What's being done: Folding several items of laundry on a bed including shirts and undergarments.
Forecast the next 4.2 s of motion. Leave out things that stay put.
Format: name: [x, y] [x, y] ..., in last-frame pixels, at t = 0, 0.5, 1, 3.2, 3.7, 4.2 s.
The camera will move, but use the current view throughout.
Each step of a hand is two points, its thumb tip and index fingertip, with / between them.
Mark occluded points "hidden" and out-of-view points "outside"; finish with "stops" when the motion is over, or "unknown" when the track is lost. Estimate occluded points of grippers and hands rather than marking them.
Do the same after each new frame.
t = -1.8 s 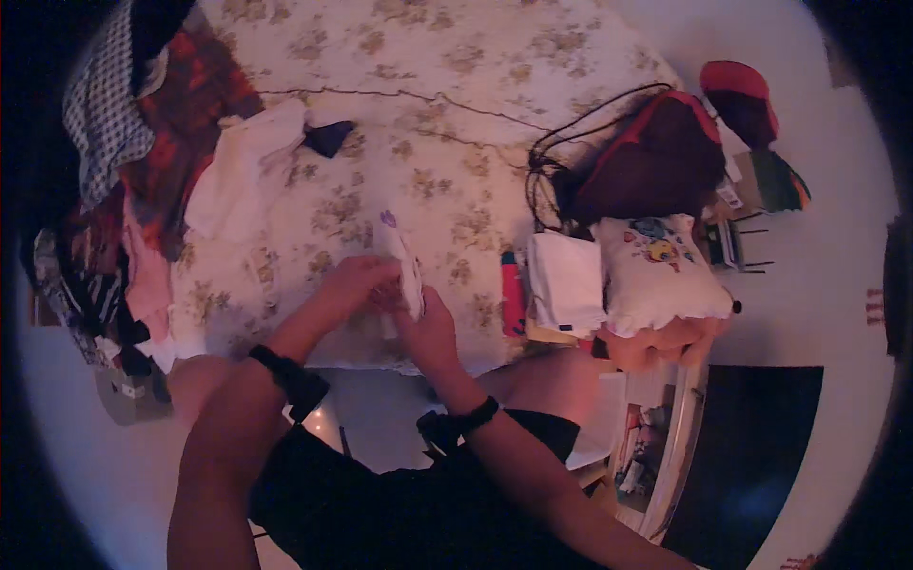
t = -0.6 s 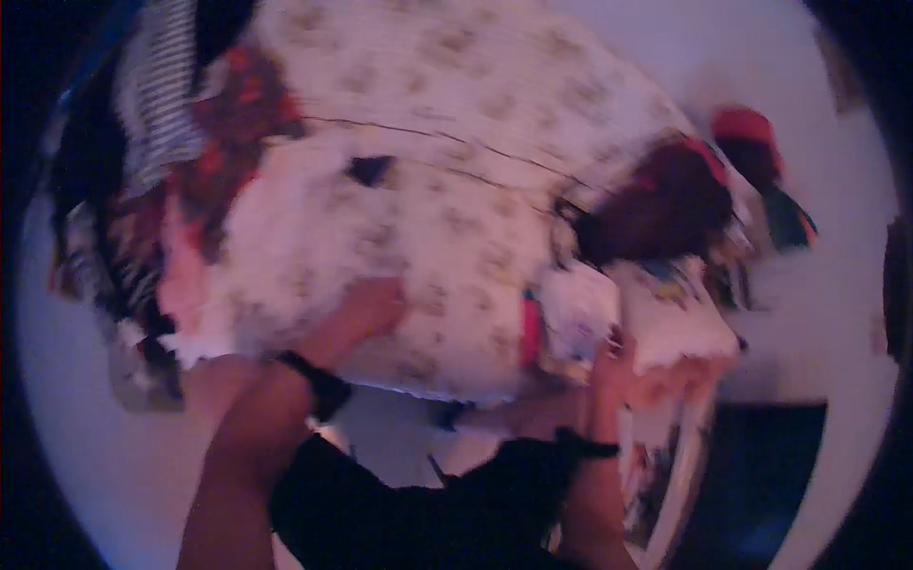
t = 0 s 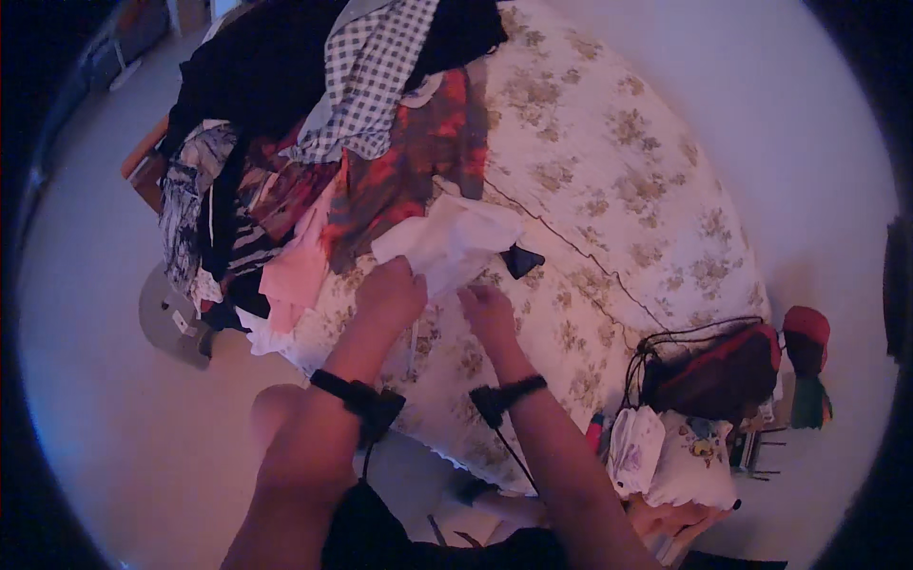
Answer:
white cloth with dark corner stripe: [451, 244] [463, 254] [511, 331] [532, 375] [652, 463] [759, 432]
left hand: [420, 279]/[405, 279] [426, 270]/[409, 269] [446, 338]/[460, 302] [488, 388]/[505, 381] [619, 360]/[606, 335] [851, 123]/[827, 109]
right hand: [461, 291]/[468, 293] [529, 277]/[524, 285] [622, 398]/[617, 405] [610, 465]/[611, 452] [715, 480]/[713, 471] [849, 399]/[838, 374]

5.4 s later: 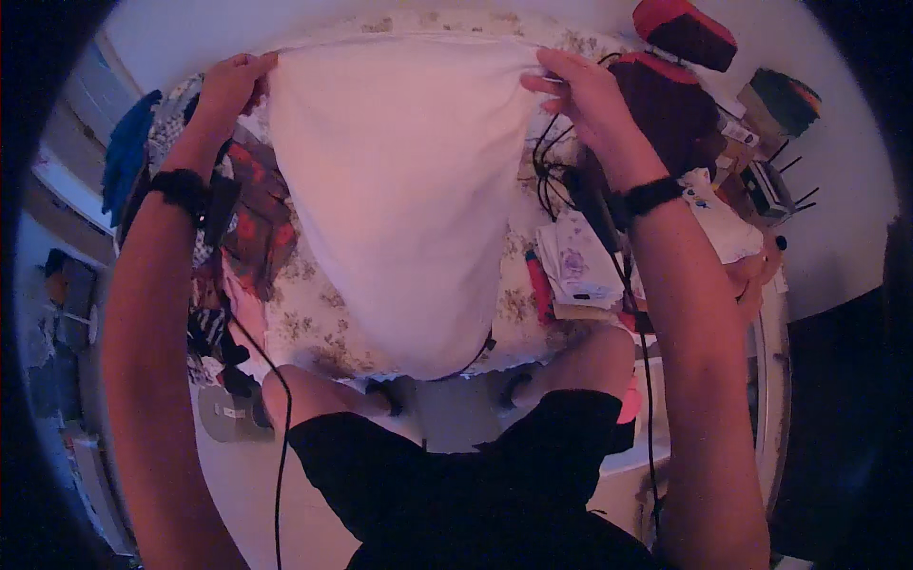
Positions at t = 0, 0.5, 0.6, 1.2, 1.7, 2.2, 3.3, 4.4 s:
white cloth with dark corner stripe: [405, 197] [415, 236] [411, 255] [409, 269] [415, 280] [414, 371] [403, 273] [422, 294]
left hand: [269, 58]/[261, 72] [313, 139]/[315, 141] [322, 199]/[319, 193] [351, 334]/[349, 348] [324, 357]/[328, 383] [248, 335]/[267, 359] [234, 144]/[236, 164] [349, 395]/[348, 401]
right hand: [548, 56]/[539, 57] [495, 142]/[494, 140] [490, 191]/[494, 184] [486, 334]/[490, 338] [515, 344]/[513, 347] [590, 332]/[607, 342] [558, 92]/[562, 99] [531, 356]/[529, 354]

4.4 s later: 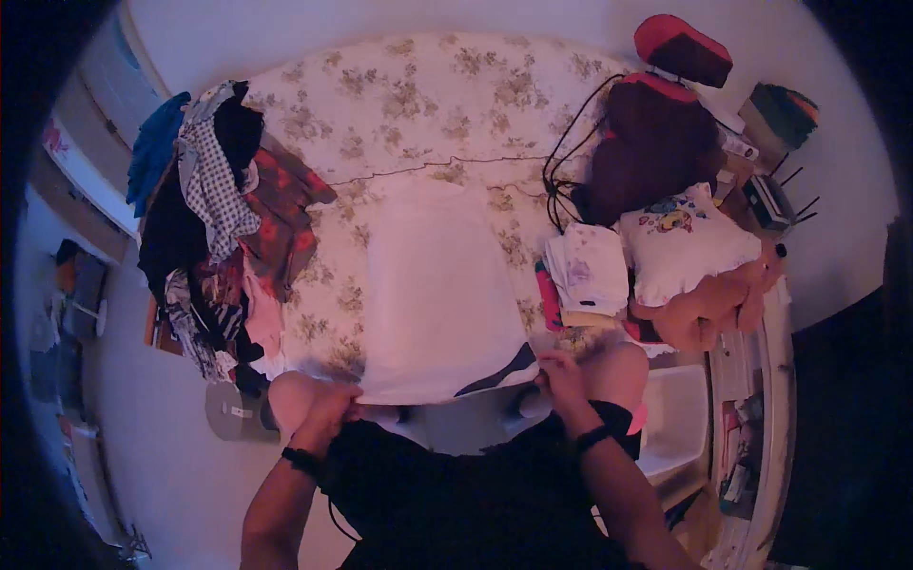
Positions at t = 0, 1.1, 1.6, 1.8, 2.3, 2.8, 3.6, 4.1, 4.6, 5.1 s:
white cloth with dark corner stripe: [439, 295] [440, 281] [435, 262] [436, 257] [436, 257] [432, 216] [447, 313] [446, 317] [447, 319] [442, 307]
left hand: [363, 391]/[362, 397] [361, 376]/[364, 366] [363, 248]/[361, 255] [368, 226]/[365, 235] [380, 230]/[367, 226] [369, 197]/[365, 194] [377, 383]/[381, 376] [388, 391]/[388, 376] [376, 373]/[378, 363] [372, 293]/[373, 302]
right hand: [541, 360]/[539, 359] [541, 355]/[538, 343] [509, 255]/[513, 246] [503, 221]/[510, 220] [486, 219]/[495, 209] [505, 185]/[510, 184] [528, 364]/[521, 357] [531, 372]/[530, 362] [527, 361]/[525, 351] [514, 289]/[520, 293]

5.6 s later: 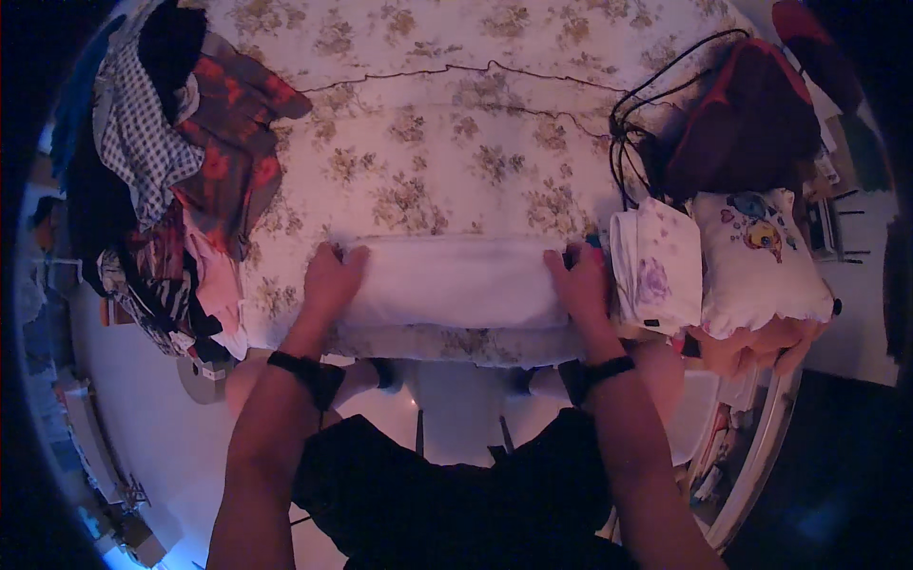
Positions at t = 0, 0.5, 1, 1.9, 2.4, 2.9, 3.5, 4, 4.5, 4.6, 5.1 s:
white cloth with dark corner stripe: [452, 282] [461, 275] [459, 277] [503, 271] [509, 279] [649, 244] [656, 255] [667, 255] stops
gingham and daisy pillowcase: [140, 125] [140, 125] [140, 125] [140, 125] [140, 125] [140, 125] [140, 125] [140, 125] [137, 108] [130, 107] [351, 349]
left hand: [361, 252]/[345, 258] [366, 242]/[354, 239] [370, 250]/[353, 254] [529, 310]/[521, 291] [475, 280]/[446, 260] [472, 247]/[452, 241] [454, 248]/[443, 242] [302, 224]/[294, 218] [163, 191]/[155, 193] [174, 184]/[167, 186] [487, 422]/[500, 372]
right hand: [552, 255]/[568, 251] [561, 245]/[572, 247] [559, 258]/[574, 249] [546, 296]/[547, 280] [538, 282]/[555, 270] [685, 272]/[683, 250] [669, 302]/[647, 299] [516, 329]/[513, 330] [496, 349]/[495, 348] [495, 350]/[493, 349] [490, 379]/[481, 370]

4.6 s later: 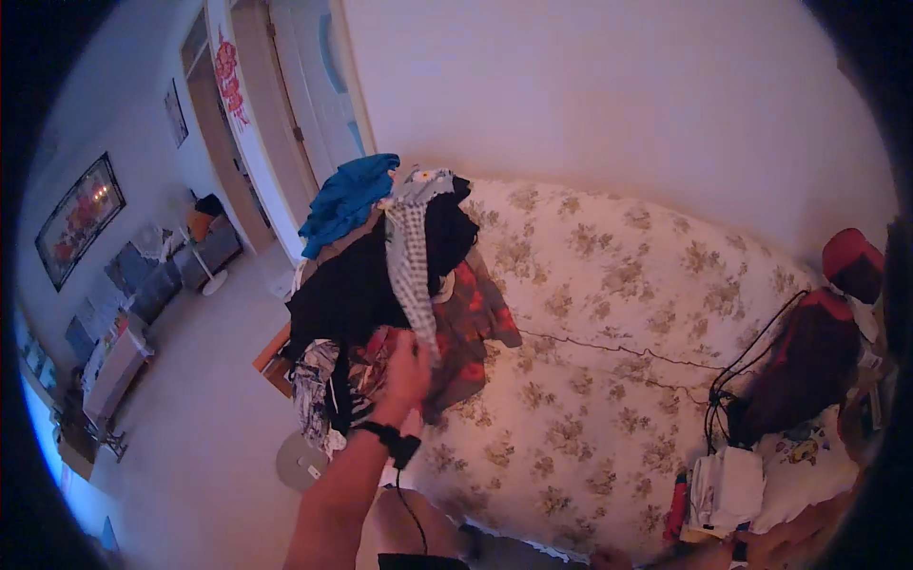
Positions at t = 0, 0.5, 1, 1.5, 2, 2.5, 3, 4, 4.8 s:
gingham and daisy pillowcase: [412, 264] [551, 498] [571, 542] outside [707, 490] [687, 477] [651, 494] outside [606, 556]
left hand: [427, 346]/[419, 343] [597, 563]/[611, 539] [569, 562]/[563, 555] outside/[497, 564] [528, 433]/[575, 358] [559, 355]/[558, 327] [508, 409]/[527, 380] outside outside
right hand: [592, 544]/[588, 545] [591, 553]/[583, 551] [637, 568]/[637, 555] outside/[756, 545] unknown

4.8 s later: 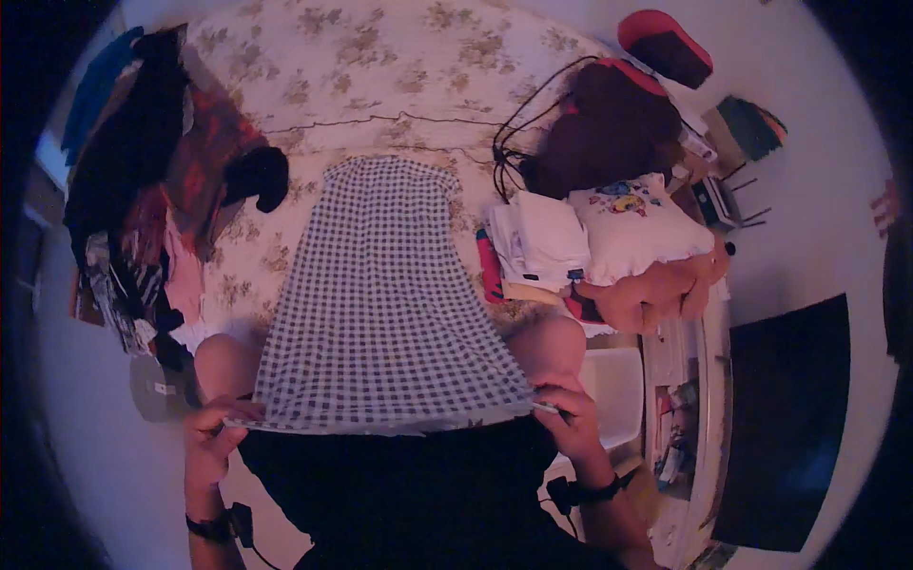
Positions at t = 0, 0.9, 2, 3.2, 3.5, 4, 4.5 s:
gingham and daisy pillowcase: [385, 302] [367, 262] [377, 245] [372, 231] [371, 201] [388, 180] [380, 303]
left hand: [250, 428]/[249, 421] [276, 263]/[275, 271] [305, 192]/[297, 194] [287, 174]/[281, 179] [260, 161]/[257, 157] [198, 246]/[192, 233] [183, 193]/[182, 173]
right hand: [535, 409]/[534, 398] [514, 288]/[515, 287] [468, 211]/[470, 209] [480, 190]/[483, 183] [508, 178]/[510, 173] [579, 234]/[580, 224] [582, 193]/[581, 187]

